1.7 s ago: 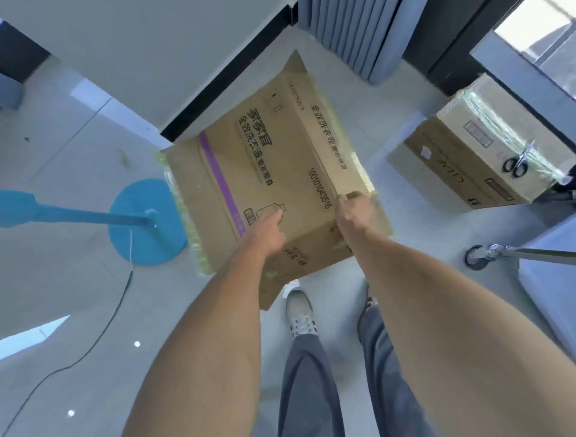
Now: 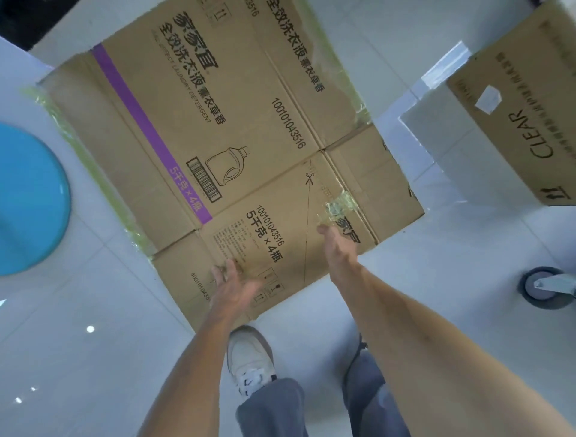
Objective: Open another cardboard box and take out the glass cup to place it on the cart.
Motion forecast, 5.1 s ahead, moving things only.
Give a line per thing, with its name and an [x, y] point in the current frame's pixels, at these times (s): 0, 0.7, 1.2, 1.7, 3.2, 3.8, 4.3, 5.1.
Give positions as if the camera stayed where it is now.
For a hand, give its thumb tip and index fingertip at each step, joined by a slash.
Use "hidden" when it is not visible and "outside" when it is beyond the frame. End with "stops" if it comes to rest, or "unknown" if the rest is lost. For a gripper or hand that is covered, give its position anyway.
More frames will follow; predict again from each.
flattened cardboard box with purple stripe: [229, 153] [197, 90] stops
small cardboard box with yellow tape: [527, 117] [527, 117] [527, 117] [527, 117] [551, 109] [546, 106] [549, 108] [513, 175]
left hand: [264, 281]/[227, 256] [322, 186]/[296, 134] outside outside outside outside outside outside/[539, 55]
right hand: [319, 226]/[326, 231] [517, 194]/[508, 189] outside outside outside outside outside outside

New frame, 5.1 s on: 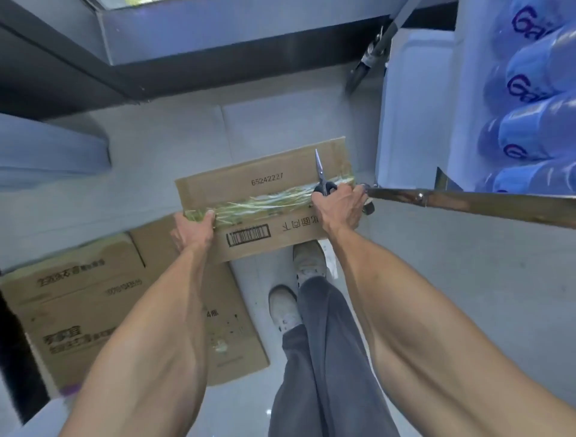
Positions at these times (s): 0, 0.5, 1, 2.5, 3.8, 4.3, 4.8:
small cardboard box with yellow tape: [267, 200] [292, 246] [311, 280] [335, 306] [335, 306] [331, 296] [337, 297]
black-handled scissors: [322, 178] [348, 230] [369, 276] [335, 310] [302, 330] [268, 352] [263, 353]
left hand: [211, 210]/[182, 214] [237, 261]/[211, 265] [258, 300]/[233, 302] [326, 324]/[331, 322] [281, 334]/[294, 330] [262, 352]/[262, 349] [263, 345]/[262, 348]
right hand: [319, 192]/[334, 193] [347, 244]/[356, 242] [367, 288]/[378, 287] [341, 305]/[333, 301] [326, 319]/[318, 321] [287, 343]/[285, 340] [280, 342]/[280, 337]

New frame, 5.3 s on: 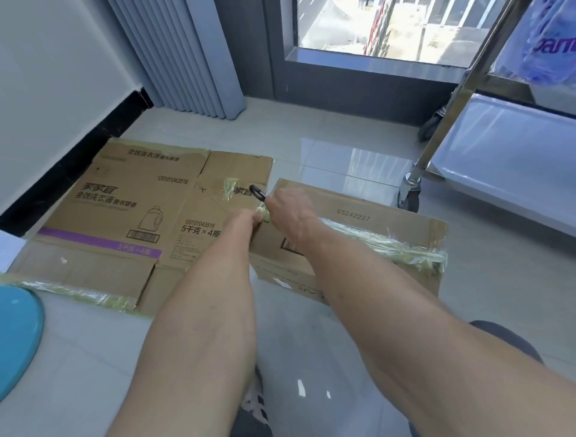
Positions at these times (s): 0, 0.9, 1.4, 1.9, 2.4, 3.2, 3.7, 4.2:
small cardboard box with yellow tape: [351, 245] [344, 246] [345, 247] [346, 247] [344, 247] [342, 244] [344, 249] [339, 248]
black-handled scissors: [261, 196] [300, 211] [305, 203] [294, 216] [316, 232] [347, 237] [499, 241] [429, 197]
left hand: [263, 213]/[256, 224] [259, 218]/[257, 225] [256, 224]/[255, 226] [257, 224]/[258, 225] [304, 232]/[298, 220] [331, 242]/[324, 236] [337, 237]/[335, 241] [396, 247]/[399, 249]
right hand: [281, 202]/[276, 206] [315, 211]/[318, 217] [329, 207]/[325, 210] [315, 210]/[312, 218] [327, 218]/[324, 221] [369, 234]/[365, 240] [504, 253]/[489, 254] [450, 218]/[436, 207]

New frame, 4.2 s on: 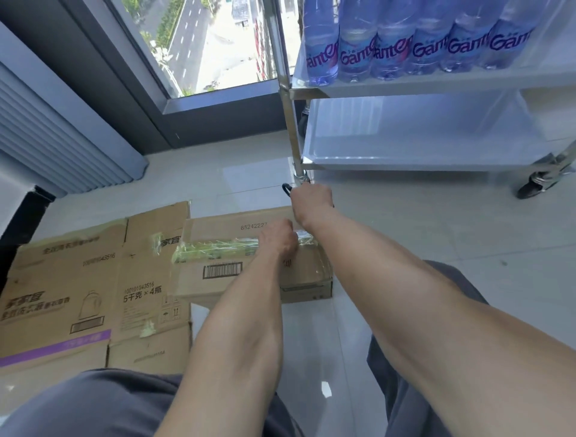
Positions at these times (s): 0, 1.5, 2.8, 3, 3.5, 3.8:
black-handled scissors: [289, 190] [240, 186] [192, 227] [194, 218] [264, 194] [247, 209]
left hand: [285, 236]/[292, 236] [200, 235]/[206, 245] [193, 242]/[196, 240] [199, 232]/[203, 233] [204, 237]/[175, 241] [190, 247]/[185, 271]
right hand: [307, 199]/[299, 194] [254, 197]/[243, 184] [212, 219]/[210, 224] [203, 222]/[204, 224] [264, 211]/[261, 198] [257, 212]/[251, 206]

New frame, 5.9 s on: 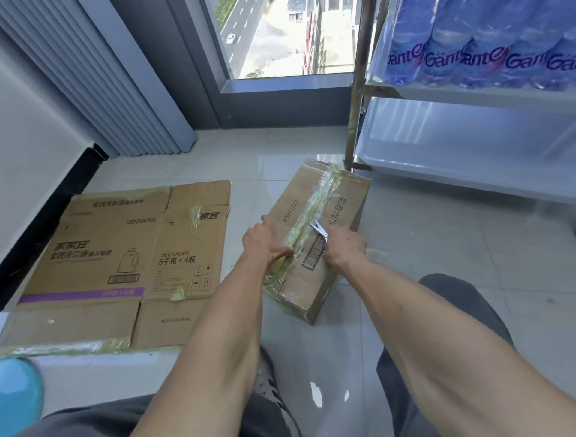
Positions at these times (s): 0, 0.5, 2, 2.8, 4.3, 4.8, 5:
small cardboard box with yellow tape: [306, 234] [307, 234] [310, 233] [306, 234] [284, 248] stops
black-handled scissors: [321, 232] [301, 246] [297, 293] [370, 198] [375, 237] [382, 242] [383, 242]
left hand: [294, 249]/[262, 223] [287, 238]/[260, 220] [275, 229]/[261, 234] [328, 278]/[293, 233] [332, 237]/[325, 231] [334, 235]/[328, 240] [333, 237]/[334, 239]
right hand: [337, 243]/[336, 237] [301, 254]/[310, 250] [303, 292]/[300, 291] [384, 209]/[377, 203] [389, 243]/[388, 237] [385, 248]/[393, 245] [385, 243]/[392, 249]

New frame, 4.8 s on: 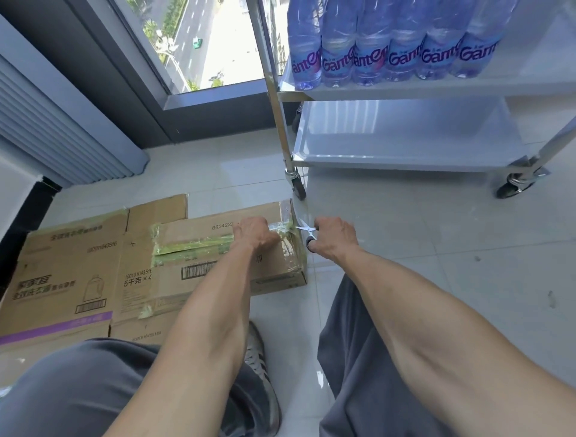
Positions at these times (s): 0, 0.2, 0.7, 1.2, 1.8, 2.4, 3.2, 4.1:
small cardboard box with yellow tape: [227, 254] [227, 254] [226, 254] [228, 245] [219, 247] [218, 252] [252, 239] [270, 225]
black-handled scissors: [310, 232] [309, 233] [308, 213] [299, 246] [252, 232] [247, 237] [282, 228] [351, 243]
left hand: [271, 233]/[266, 238] [268, 235]/[271, 236] [252, 236]/[253, 229] [191, 245]/[154, 255] [187, 268]/[158, 288] [213, 302]/[218, 313] [265, 283]/[277, 286] [282, 233]/[298, 193]
right hand: [313, 238]/[320, 233] [310, 233]/[319, 238] [309, 221]/[315, 219] [283, 244]/[297, 248] [248, 238]/[256, 230] [248, 244]/[251, 240] [288, 233]/[283, 230] [355, 249]/[356, 248]

